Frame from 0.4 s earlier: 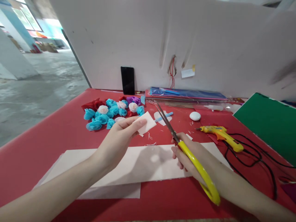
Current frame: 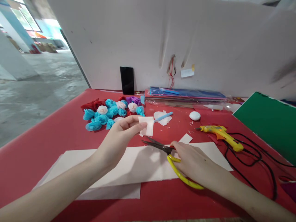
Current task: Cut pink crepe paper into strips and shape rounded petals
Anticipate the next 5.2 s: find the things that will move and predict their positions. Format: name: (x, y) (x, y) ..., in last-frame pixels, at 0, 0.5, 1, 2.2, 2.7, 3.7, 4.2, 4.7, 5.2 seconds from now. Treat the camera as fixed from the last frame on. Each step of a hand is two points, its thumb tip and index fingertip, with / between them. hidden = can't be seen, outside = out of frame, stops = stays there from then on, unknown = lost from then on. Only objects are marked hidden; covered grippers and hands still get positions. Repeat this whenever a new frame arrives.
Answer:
scissors with yellow and red handles: (169, 152) (169, 160) stops
small folded pink crepe paper piece: (147, 126) (159, 141) (167, 148) (175, 163) (172, 162) (164, 148) (168, 157) (170, 161) (169, 161)
left hand: (148, 123)/(147, 128) (159, 137)/(161, 137) (163, 146)/(167, 150) (154, 156)/(171, 173) (153, 154)/(165, 170) (163, 148)/(166, 158) (167, 151)/(163, 162) (170, 153)/(162, 165) (173, 165)/(169, 188)
right hand: (177, 157)/(177, 159) (166, 149)/(162, 144) (169, 153)/(170, 147) (176, 163)/(173, 159) (178, 163)/(172, 170) (174, 156)/(167, 162) (173, 143)/(172, 162) (169, 148)/(169, 161) (175, 144)/(170, 157)

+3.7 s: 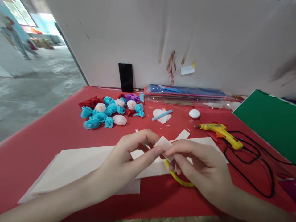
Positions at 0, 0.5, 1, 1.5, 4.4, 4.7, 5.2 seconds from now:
scissors with yellow and red handles: (167, 160) (167, 160) (167, 160) (167, 160) (167, 160) (167, 160) (168, 151)
small folded pink crepe paper piece: (163, 146) (168, 155) (170, 160) (169, 159) (164, 154) (164, 155) (157, 143)
left hand: (162, 146)/(165, 157) (166, 149)/(162, 161) (169, 151)/(161, 163) (172, 163)/(168, 187) (149, 168)/(149, 173) (166, 155)/(162, 180) (159, 140)/(152, 166)
right hand: (174, 154)/(167, 161) (172, 141)/(172, 160) (169, 146)/(168, 159) (174, 142)/(169, 155) (167, 159)/(171, 158) (170, 146)/(167, 153) (181, 166)/(170, 159)

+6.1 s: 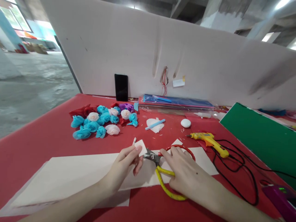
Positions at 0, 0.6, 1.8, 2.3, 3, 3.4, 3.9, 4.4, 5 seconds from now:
scissors with yellow and red handles: (158, 160) (158, 140) (166, 174) (165, 174) (168, 175) (170, 175) (169, 176) (172, 142) (166, 144)
small folded pink crepe paper piece: (141, 148) (138, 145) (136, 147) (136, 147) (137, 148) (136, 147) (130, 146) (143, 162) (150, 179)
left hand: (142, 145)/(136, 166) (138, 142)/(134, 164) (138, 144)/(142, 169) (139, 146)/(142, 172) (139, 146)/(144, 170) (137, 145)/(139, 168) (133, 143)/(120, 167) (147, 162)/(133, 183) (156, 167)/(143, 197)
right hand: (180, 177)/(162, 158) (170, 165)/(159, 144) (165, 198)/(147, 177) (161, 189)/(146, 169) (154, 174)/(148, 182) (155, 180)/(160, 195) (155, 180)/(156, 186) (157, 155)/(157, 159) (151, 170)/(156, 155)

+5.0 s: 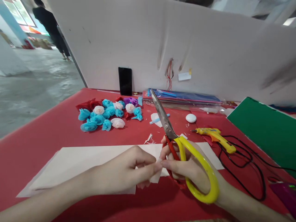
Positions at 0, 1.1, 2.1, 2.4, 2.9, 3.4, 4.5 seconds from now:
scissors with yellow and red handles: (173, 137) (182, 136) (179, 141) (173, 157) (170, 172) hidden (174, 170)
small folded pink crepe paper piece: (157, 171) (162, 154) (153, 157) (143, 141) (141, 139) (140, 137) (143, 137)
left hand: (162, 160)/(150, 187) (161, 153)/(160, 165) (161, 158)/(156, 181) (151, 146)/(150, 168) (148, 145)/(151, 163) (146, 140)/(143, 164) (150, 140)/(154, 159)
right hand: (158, 162)/(162, 148) (162, 156)/(168, 144) (163, 151)/(164, 150) (158, 174)/(153, 162) (164, 187)/(153, 168) unknown

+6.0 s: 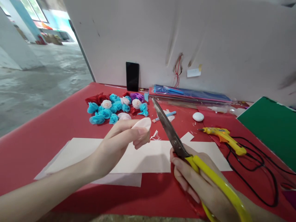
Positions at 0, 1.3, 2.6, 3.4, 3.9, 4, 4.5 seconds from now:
scissors with yellow and red handles: (185, 155) (179, 169) (197, 131) (212, 133) (205, 138) (206, 139) (181, 163)
small folded pink crepe paper piece: (143, 126) (145, 136) (170, 160) (169, 153) (169, 164) (170, 165) (151, 136)
left hand: (147, 130)/(130, 146) (145, 141)/(130, 156) (178, 164)/(176, 191) (171, 153)/(163, 164) (174, 164)/(165, 182) (174, 164)/(167, 184) (156, 131)/(154, 157)
right hand: (172, 157)/(173, 169) (167, 171)/(166, 175) (174, 153)/(176, 144) (179, 148)/(190, 138) (172, 156)/(181, 147) (173, 156)/(184, 144) (168, 177)/(159, 159)

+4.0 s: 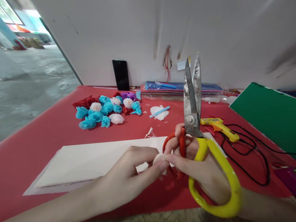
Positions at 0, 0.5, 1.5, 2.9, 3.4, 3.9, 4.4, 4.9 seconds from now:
scissors with yellow and red handles: (194, 131) (173, 158) (175, 164) (176, 166) stops
small folded pink crepe paper piece: (160, 162) (136, 135) (140, 138) (140, 134) (137, 134) (140, 135) (139, 135) (136, 136)
left hand: (165, 160)/(160, 182) (142, 130)/(141, 157) (147, 136)/(144, 162) (144, 135)/(145, 160) (144, 133)/(145, 159) (143, 134)/(146, 156) (143, 136)/(143, 160) (141, 136)/(144, 159)
right hand: (163, 152)/(174, 139) (161, 174)/(151, 157) (163, 170)/(154, 165) (162, 169)/(158, 169) unknown

